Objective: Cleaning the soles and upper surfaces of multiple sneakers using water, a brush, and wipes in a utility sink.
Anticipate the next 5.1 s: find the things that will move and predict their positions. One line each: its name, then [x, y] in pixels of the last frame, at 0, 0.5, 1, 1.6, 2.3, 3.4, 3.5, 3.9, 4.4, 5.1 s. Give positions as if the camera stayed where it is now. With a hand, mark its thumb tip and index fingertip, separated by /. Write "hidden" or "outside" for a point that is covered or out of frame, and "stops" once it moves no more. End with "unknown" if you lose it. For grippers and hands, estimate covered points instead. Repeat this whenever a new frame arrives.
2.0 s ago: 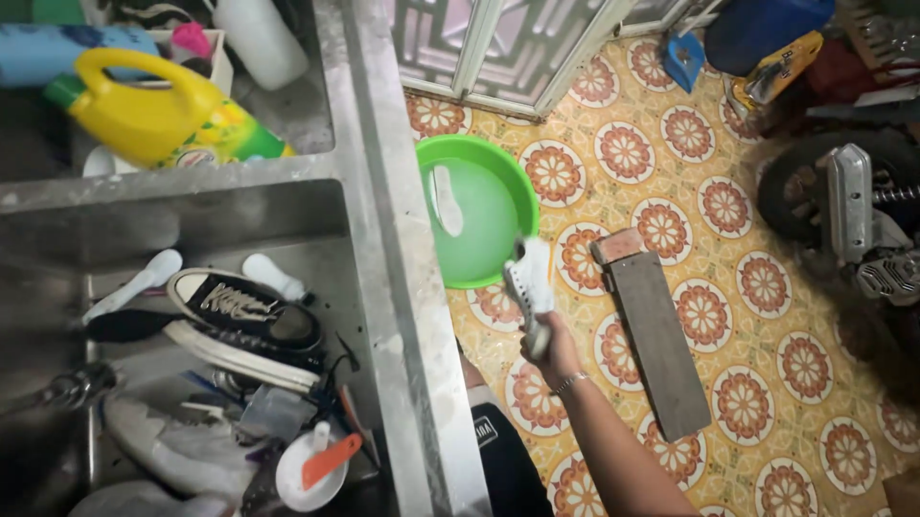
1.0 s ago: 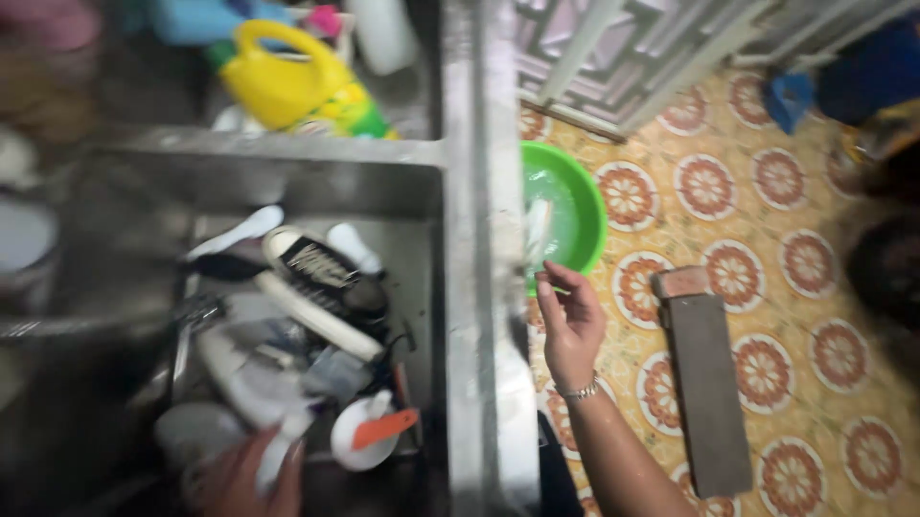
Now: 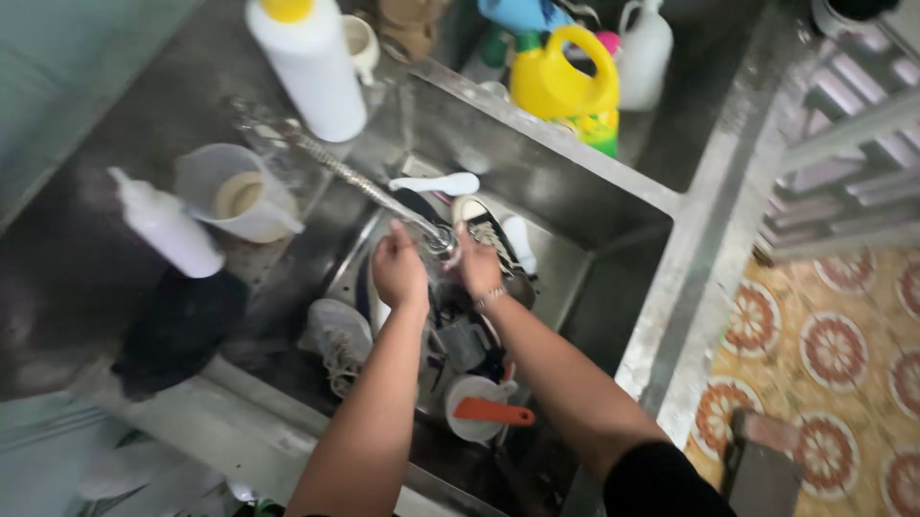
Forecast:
black canvas sneaker with brown sole: [473, 265] [458, 257] [551, 313] [418, 441] [422, 476] outside outside outside outside outside
white scrub brush: [502, 392] [502, 392] [502, 392] [500, 381] [508, 402] [626, 467] [626, 471] [629, 424] [630, 410] [572, 452]
left hand: [400, 223]/[408, 242] [326, 119]/[312, 112] [399, 273]/[383, 240] [437, 512]/[401, 442] outside/[398, 451] outside outside outside outside outside
right hand: [454, 231]/[456, 250] [461, 277]/[486, 254] [565, 296]/[542, 295] [484, 372]/[486, 360] [548, 429]/[539, 394] outside/[659, 486] outside/[650, 489] [629, 485]/[631, 451] [625, 472]/[628, 468] [610, 483]/[623, 469]

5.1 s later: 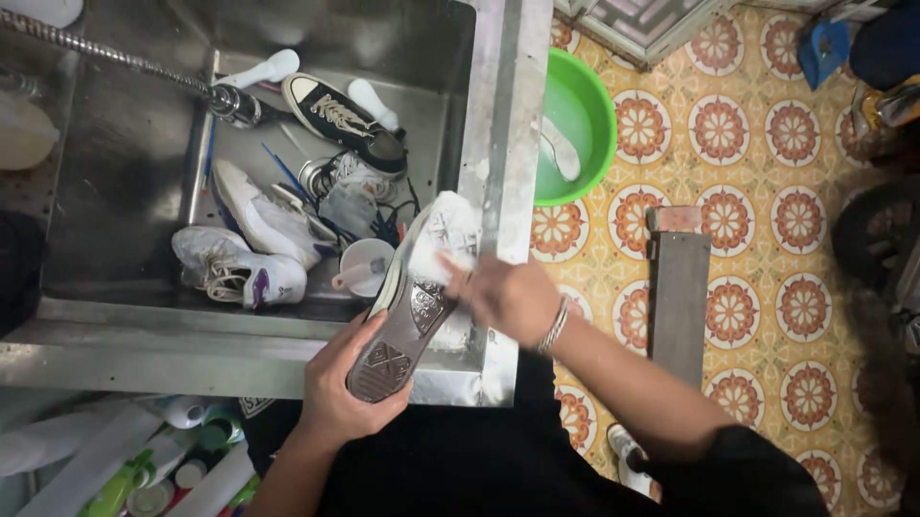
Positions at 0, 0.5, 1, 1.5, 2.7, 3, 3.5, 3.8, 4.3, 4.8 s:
white scrub brush: [434, 261] [478, 228] [470, 254] [461, 288] [466, 225] [450, 227] [460, 205] [445, 240] [429, 278] [391, 369]
right hand: [463, 267]/[476, 254] [476, 287]/[473, 260] [476, 297]/[489, 290] [482, 304]/[489, 300] [466, 266]/[469, 251] [469, 265]/[466, 259] [464, 262]/[468, 255] [456, 306]/[439, 279] [445, 324]/[446, 316] [436, 360]/[426, 346]

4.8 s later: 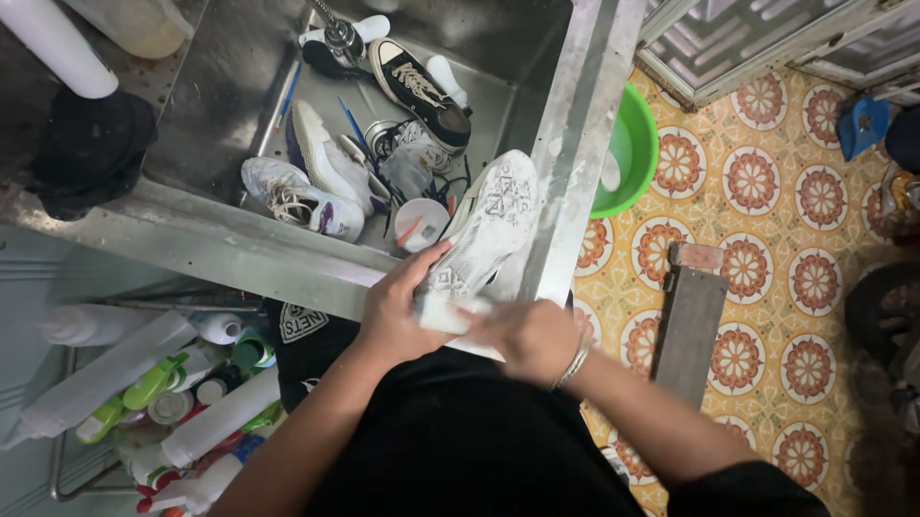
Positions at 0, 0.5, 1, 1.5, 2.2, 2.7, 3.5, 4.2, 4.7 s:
white scrub brush: [447, 314] [459, 290] [487, 247] [467, 275] [487, 283] [506, 268] [455, 329] [527, 249] [526, 252]
right hand: [491, 313]/[483, 300] [481, 322]/[478, 302] [499, 306]/[475, 275] [507, 307]/[473, 286] [505, 315]/[498, 307] [512, 308]/[512, 301] [493, 335]/[491, 314] [518, 301]/[515, 271] [529, 284]/[531, 271]

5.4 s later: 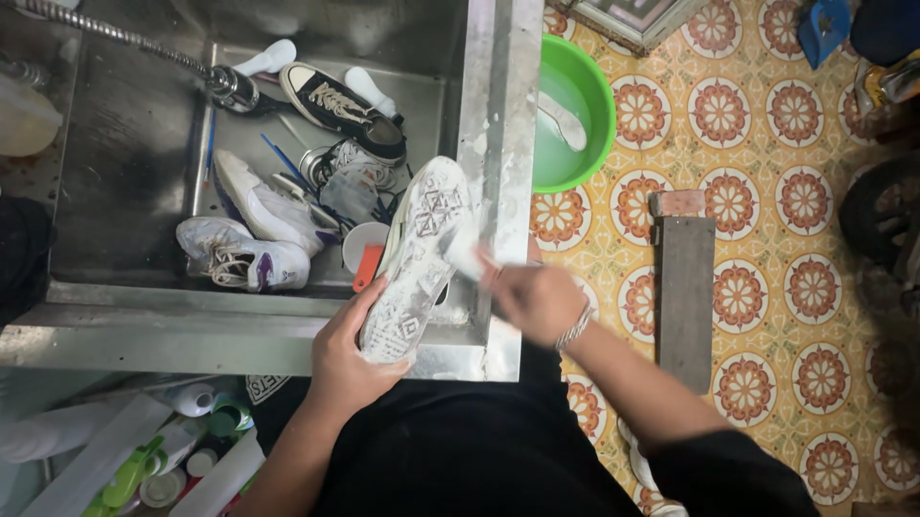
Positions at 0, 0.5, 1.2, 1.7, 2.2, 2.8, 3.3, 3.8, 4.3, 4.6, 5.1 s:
black canvas sneaker with brown sole: [415, 260] [414, 259] [418, 264] [417, 273] [416, 264] [416, 263] [402, 249] [398, 272] [387, 298] stops
white scrub brush: [466, 251] [483, 240] [422, 258] [434, 214] [469, 163] [476, 199] [404, 297] [402, 313] [406, 286] [394, 285] [378, 361]
left hand: [411, 346]/[380, 276] [409, 346]/[378, 277] [410, 351]/[384, 282] [409, 359]/[384, 286] [407, 358]/[380, 286] [409, 354]/[380, 280] [408, 336]/[374, 264] [407, 337]/[382, 267] [387, 372]/[357, 304] stops
right hand: [484, 282]/[483, 276] [487, 288]/[483, 269] [457, 269]/[455, 259] [456, 240]/[462, 236] [472, 206]/[471, 200] [479, 246]/[479, 241] [442, 302]/[437, 276] [432, 334]/[426, 317] [424, 336]/[403, 301] [422, 335]/[393, 304] [415, 359]/[388, 330]

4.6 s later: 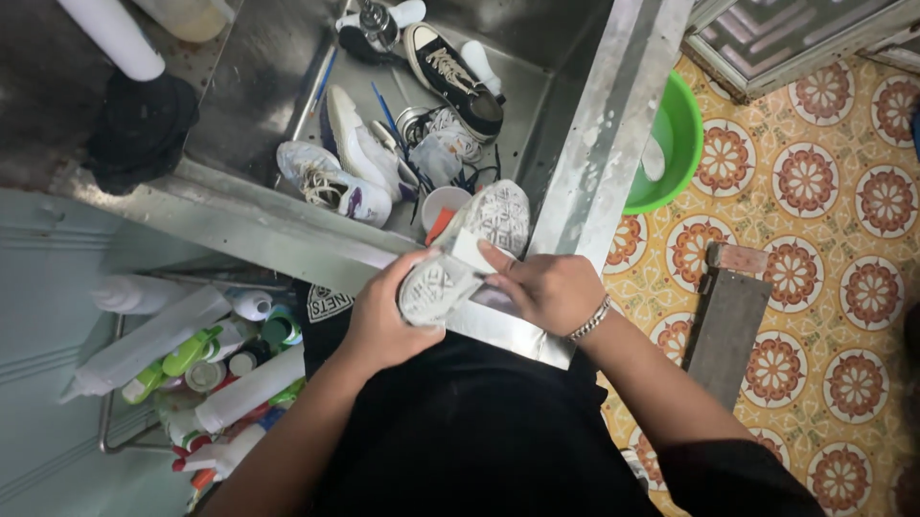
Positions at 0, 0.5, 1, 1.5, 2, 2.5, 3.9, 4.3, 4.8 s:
black canvas sneaker with brown sole: [464, 254] [467, 259] [463, 260] [461, 259] [458, 257] [376, 241] [452, 233] [460, 232] [470, 234]
white scrub brush: [473, 251] [441, 315] [453, 273] [448, 313] [460, 269] [521, 176] [471, 253] [480, 251] [497, 254]
left hand: [443, 325]/[430, 255] [445, 330]/[432, 256] [440, 329]/[428, 254] [435, 329]/[428, 253] [439, 327]/[431, 253] [377, 309]/[355, 241] [431, 308]/[429, 249] [441, 309]/[439, 246] [444, 312]/[446, 252]
right hand: [485, 305]/[468, 268] [475, 324]/[459, 290] [477, 305]/[454, 274] [482, 324]/[461, 296] [479, 305]/[459, 276] [529, 215]/[527, 179] [486, 284]/[484, 246] [497, 288]/[490, 270] [510, 284]/[505, 260]

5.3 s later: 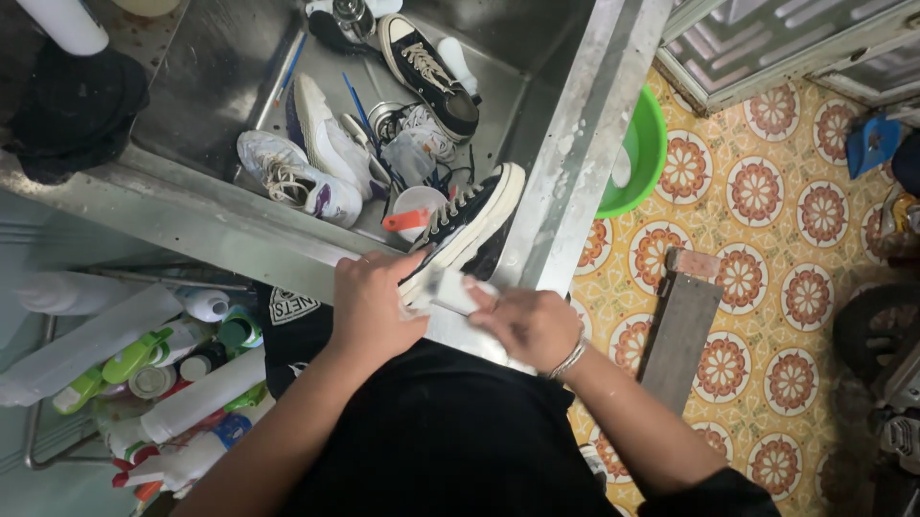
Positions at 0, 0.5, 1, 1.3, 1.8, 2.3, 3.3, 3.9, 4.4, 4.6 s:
black canvas sneaker with brown sole: [460, 233] [463, 239] [467, 237] [464, 240] [459, 267] [451, 281] [445, 280] stops
white scrub brush: [457, 292] [454, 291] [495, 239] [516, 220] [501, 263] [487, 287] [508, 248] [509, 236] [468, 284] [478, 264]
left hand: [425, 315]/[430, 254] [428, 312]/[438, 252] [433, 318]/[442, 253] [428, 321]/[442, 257] [413, 334]/[432, 279] [408, 367]/[429, 309] [405, 365]/[418, 310] stops
right hand: [485, 313]/[482, 302] [478, 317]/[462, 288] [499, 287]/[496, 285] [518, 263]/[519, 257] [519, 288]/[522, 277] [511, 309]/[511, 290] [517, 282]/[513, 247] [514, 280]/[511, 242] [495, 308]/[489, 272] [498, 299]/[489, 262]

